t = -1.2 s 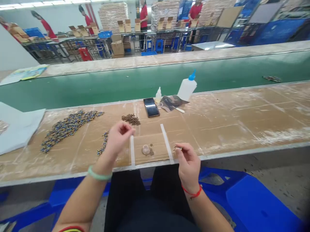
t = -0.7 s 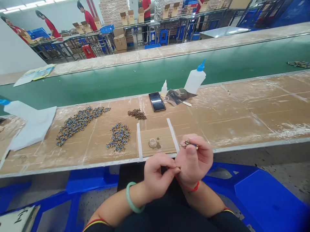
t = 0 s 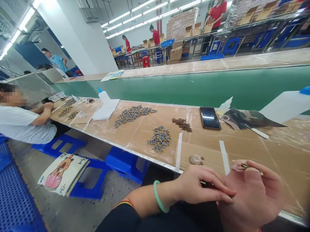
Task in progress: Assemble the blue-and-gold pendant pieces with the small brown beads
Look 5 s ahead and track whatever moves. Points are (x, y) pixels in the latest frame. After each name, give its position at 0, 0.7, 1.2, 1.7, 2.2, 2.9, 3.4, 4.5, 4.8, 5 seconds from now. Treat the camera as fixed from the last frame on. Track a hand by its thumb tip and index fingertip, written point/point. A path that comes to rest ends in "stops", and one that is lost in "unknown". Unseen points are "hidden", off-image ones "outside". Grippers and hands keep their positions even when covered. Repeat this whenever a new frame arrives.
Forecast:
blue-and-gold pendant piece: (249, 169) (235, 161) (228, 160) (225, 159) (220, 165) (206, 158) (205, 158) (213, 156) (216, 165) (219, 172)
small brown bead: (210, 178) (189, 154) (185, 155) (182, 154) (174, 162) hidden hidden (199, 169) (205, 173) (206, 177)
left hand: (245, 216)/(235, 201) (189, 153)/(189, 158) (186, 154)/(187, 160) (181, 149)/(184, 164) (175, 157)/(174, 169) (182, 168)/(184, 180) (183, 169)/(185, 180) (197, 165)/(200, 172) (203, 169)/(205, 176) (203, 173)/(204, 181)
right hand: (244, 166)/(245, 167) (236, 162)/(233, 158) (230, 161)/(228, 158) (228, 160)/(226, 158) (216, 164)/(214, 163) (206, 162)/(205, 163) (206, 162)/(204, 164) (219, 160)/(214, 163) (221, 171)/(214, 169) (221, 179)/(214, 175)

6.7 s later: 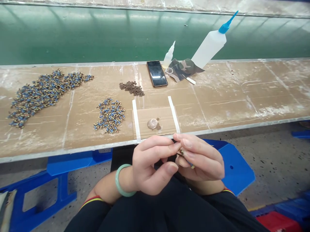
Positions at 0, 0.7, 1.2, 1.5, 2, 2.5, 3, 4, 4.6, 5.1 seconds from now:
blue-and-gold pendant piece: (186, 159) (204, 152) (199, 120) (198, 115) stops
blue-and-gold pendant piece: hidden hidden hidden hidden (103, 131) (156, 146) (172, 132) (176, 128) (179, 128) (185, 128)
small brown bead: (179, 152) (190, 146) hidden hidden hidden hidden hidden hidden hidden hidden
left hand: (178, 169)/(190, 149) (181, 164)/(194, 141) (151, 133)/(159, 132) (102, 136)/(103, 135) (101, 133)/(99, 133) (151, 146)/(155, 150) (142, 125)/(144, 125) (129, 96)/(129, 97) (132, 95)/(133, 95) (166, 133)/(166, 136)
right hand: (174, 160)/(180, 165) (186, 152)/(194, 148) unknown

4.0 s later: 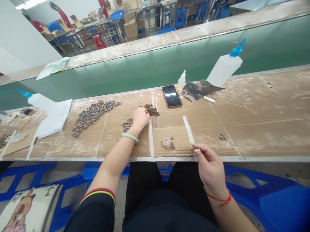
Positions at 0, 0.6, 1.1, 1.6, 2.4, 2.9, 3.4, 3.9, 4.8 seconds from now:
blue-and-gold pendant piece: (195, 149) (195, 150) (195, 151) (216, 152) (209, 136) (202, 136) (190, 138) (186, 141) (178, 144)
small brown bead: hidden hidden hidden hidden hidden hidden (158, 147) (150, 146) (156, 154)
left hand: (148, 114)/(148, 115) (150, 113)/(151, 113) (180, 153)/(181, 157) (199, 182)/(198, 183) (206, 178)/(207, 177) (201, 179)/(195, 179) (157, 145)/(162, 152) (148, 145)/(154, 149) (154, 154)/(156, 155)

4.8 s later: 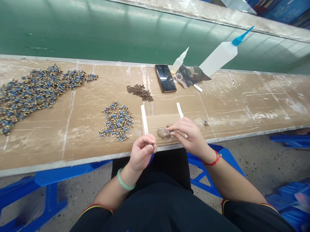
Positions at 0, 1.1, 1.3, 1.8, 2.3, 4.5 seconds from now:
blue-and-gold pendant piece: (172, 132) (185, 135) (190, 144) (216, 170) (218, 172) (221, 143)
small brown bead: (154, 146) (164, 143) (179, 149) (180, 156) (181, 157) hidden
left hand: (153, 147)/(153, 146) (164, 146)/(163, 142) (175, 149)/(176, 145) (181, 160)/(178, 155) (182, 162)/(179, 157) unknown
right hand: (171, 131)/(167, 133) (183, 133)/(174, 131) (187, 138)/(173, 136) (192, 158)/(183, 151) (191, 162)/(183, 154) (195, 137)/(188, 130)

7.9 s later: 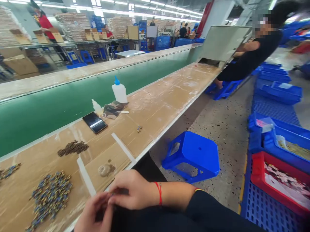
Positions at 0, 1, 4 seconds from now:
blue-and-gold pendant piece: hidden (118, 187) (113, 161)
left hand: (112, 197)/(108, 192) (111, 186)/(118, 193) unknown
right hand: (107, 203)/(110, 195) (116, 190)/(111, 190) (104, 159)/(100, 159)

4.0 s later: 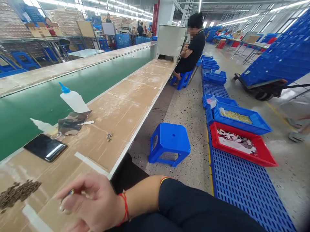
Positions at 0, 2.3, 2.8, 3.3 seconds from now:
blue-and-gold pendant piece: (67, 198) (86, 167) (85, 167) (85, 182)
right hand: (47, 206)/(45, 206) (70, 170)/(69, 171) (62, 170)/(70, 168) (82, 179)/(79, 178)

